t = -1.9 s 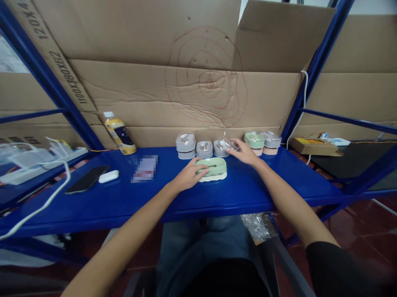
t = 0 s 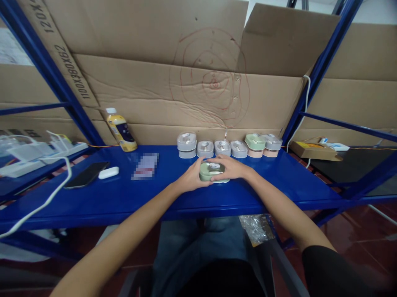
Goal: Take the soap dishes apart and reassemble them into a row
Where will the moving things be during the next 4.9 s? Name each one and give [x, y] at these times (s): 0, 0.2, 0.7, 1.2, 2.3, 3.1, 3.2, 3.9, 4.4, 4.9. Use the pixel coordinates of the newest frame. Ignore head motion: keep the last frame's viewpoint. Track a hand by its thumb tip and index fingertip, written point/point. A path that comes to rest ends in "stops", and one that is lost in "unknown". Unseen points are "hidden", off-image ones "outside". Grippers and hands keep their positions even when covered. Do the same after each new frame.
green soap dish: [212, 172] [213, 172] [236, 137] [234, 141] [239, 142] stops
gray soap dish: [205, 149] [205, 149] [205, 149] [205, 149] [207, 170] [198, 149] [204, 158] [210, 171] [214, 167] [204, 151]
clear soap dish lid: [214, 167] [213, 168] [236, 133] hidden hidden hidden hidden hidden hidden hidden
clear soap dish lid: hidden hidden hidden hidden [213, 156] [228, 147] [227, 147] [211, 168] [215, 163] hidden
left hand: [212, 183]/[207, 158] [210, 182]/[207, 159] [206, 172]/[203, 157] [206, 172]/[204, 159] [210, 182]/[203, 153] [197, 158]/[197, 154] [202, 165]/[202, 160] [212, 184]/[203, 154] [199, 167]/[196, 154] [191, 160]/[192, 158]
right hand: [213, 182]/[205, 161] [218, 185]/[209, 160] [231, 142]/[240, 131] [228, 143]/[235, 134] [216, 166]/[212, 151] [225, 150]/[225, 143] [226, 150]/[225, 142] [209, 182]/[201, 163] [218, 182]/[212, 159] [205, 158]/[207, 148]

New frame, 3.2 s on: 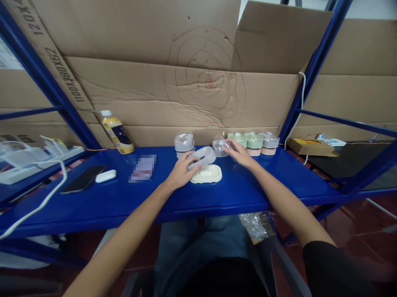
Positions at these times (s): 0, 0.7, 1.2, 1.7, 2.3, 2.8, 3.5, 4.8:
gray soap dish: [202, 158] [208, 170] [212, 166] [201, 151] stops
gray soap dish: [184, 142] [184, 142] [184, 142] [184, 142] [181, 142] [204, 168] [206, 169] [209, 171]
clear soap dish lid: [225, 146] [210, 168] [213, 163] hidden hidden hidden hidden hidden
clear soap dish lid: hidden hidden hidden hidden hidden [207, 162] [225, 149] [209, 167]
left hand: [200, 165]/[200, 160] [211, 184]/[201, 154] [197, 167]/[194, 154] [189, 160]/[190, 158] [174, 162]/[176, 155] [196, 161]/[191, 149] [205, 174]/[206, 171] [207, 184]/[204, 158]
right hand: [224, 149]/[222, 142] [208, 182]/[199, 163] [217, 181]/[210, 159] [203, 158]/[205, 148] [176, 144]/[186, 136] [211, 174]/[203, 156] [228, 154]/[222, 147] [220, 180]/[204, 162]

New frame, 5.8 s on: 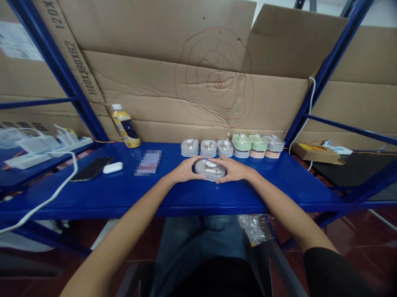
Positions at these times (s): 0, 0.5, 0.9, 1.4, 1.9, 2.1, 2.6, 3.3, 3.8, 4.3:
gray soap dish: [210, 169] [222, 137] [223, 140] stops
gray soap dish: [190, 148] [190, 148] [190, 147] [191, 149] [206, 167] [210, 167] [211, 163] [211, 170] stops
clear soap dish lid: [210, 166] [222, 134] hidden hidden hidden hidden hidden hidden hidden hidden
clear soap dish lid: hidden hidden hidden hidden [206, 165] [210, 165] [227, 147] [224, 153] [211, 165] [212, 165]
left hand: [206, 179]/[206, 158] [198, 158]/[197, 154] [196, 158]/[189, 149] [195, 155]/[188, 146] [201, 177]/[202, 161] [209, 179]/[210, 155] [205, 168]/[208, 166] [208, 176]/[208, 162] [211, 179]/[207, 155] [210, 181]/[209, 159]
right hand: [216, 184]/[208, 158] [219, 146]/[227, 131] [217, 144]/[228, 136] [221, 148]/[224, 146] [207, 179]/[206, 154] [208, 181]/[204, 157] [224, 151]/[225, 145] [218, 162]/[217, 148] [209, 180]/[204, 159] [212, 180]/[205, 159]

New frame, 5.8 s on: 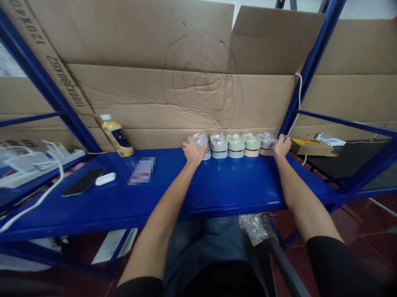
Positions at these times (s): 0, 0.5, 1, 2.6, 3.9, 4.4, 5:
green soap dish: [236, 142] [236, 142] [213, 143] [202, 143] stops
gray soap dish: [205, 153] [205, 154] [179, 156] [168, 157] stops
gray soap dish: [218, 142] [218, 142] [195, 144] [184, 144] stops
gray soap dish: [200, 141] [201, 142] [179, 144] [166, 145] stops
gray soap dish: [219, 154] [219, 154] [196, 155] [186, 156] stops
gray soap dish: [236, 153] [236, 153] [213, 156] [203, 156] stops
green soap dish: [252, 141] [252, 141] [230, 143] [220, 143] stops
pink soap dish: [251, 153] [251, 153] [230, 156] [221, 155] stops
gray soap dish: [268, 140] [257, 141] [246, 142] [207, 172] [203, 161] [208, 170] [207, 172]
pink soap dish: [267, 152] [256, 152] [246, 153] [236, 148] stops
clear soap dish lid: hidden hidden hidden [209, 169] [231, 151] [211, 166] [210, 169]
cream soap dish base: hidden hidden hidden [212, 184] [209, 176] [214, 182] hidden
left hand: [206, 145]/[192, 139] [203, 140]/[195, 140] [173, 140]/[171, 142] [208, 185]/[206, 162] [201, 167]/[202, 166] [211, 183]/[202, 155] [211, 186]/[205, 159]

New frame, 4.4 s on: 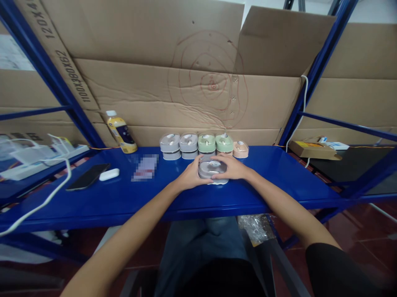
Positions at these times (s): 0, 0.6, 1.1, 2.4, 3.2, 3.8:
gray soap dish: [212, 169] [211, 171] [263, 165] hidden [254, 149] [254, 149]
pink soap dish: [241, 149] [241, 149] [241, 149] [243, 158] [211, 169] [201, 153]
clear soap dish lid: [213, 166] [212, 169] [263, 162] hidden hidden hidden
clear soap dish lid: hidden hidden hidden hidden [211, 164] [235, 150]
left hand: [213, 182]/[205, 155] [213, 185]/[207, 158] [212, 178]/[207, 161] [210, 177]/[206, 166] [212, 183]/[207, 155] [198, 158]/[200, 158]
right hand: [212, 179]/[208, 159] [211, 184]/[206, 161] [260, 172]/[264, 155] [233, 154]/[245, 148] [211, 176]/[209, 157] [233, 148]/[230, 150]

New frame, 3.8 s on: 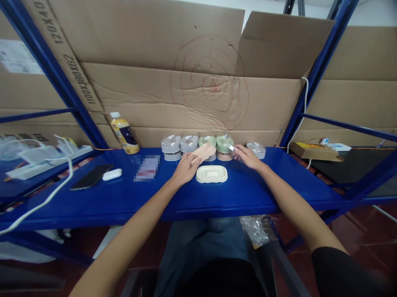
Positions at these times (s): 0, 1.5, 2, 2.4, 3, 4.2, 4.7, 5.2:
green soap dish: [225, 144] [225, 144] [225, 144] [224, 143] [224, 140] [213, 167] [212, 166] [214, 169]
pink soap dish: [202, 153] [223, 171] [241, 156] [241, 155] stops
clear soap dish lid: [236, 151] [223, 167] [242, 153] hidden hidden hidden hidden hidden
clear soap dish lid: hidden hidden hidden hidden [226, 136] [229, 149] [230, 146] [216, 166]
left hand: [199, 159]/[202, 159] [210, 175]/[207, 160] [209, 174]/[208, 164] [209, 174]/[208, 165] [211, 171]/[204, 156] [210, 172]/[212, 170] [208, 171]/[210, 168] [214, 182]/[205, 155]
right hand: [234, 149]/[230, 151] [230, 186]/[225, 164] [242, 164]/[247, 151] [226, 146]/[234, 141] [228, 147]/[229, 134] [228, 152]/[227, 144] [229, 148]/[227, 142] [218, 180]/[210, 160]

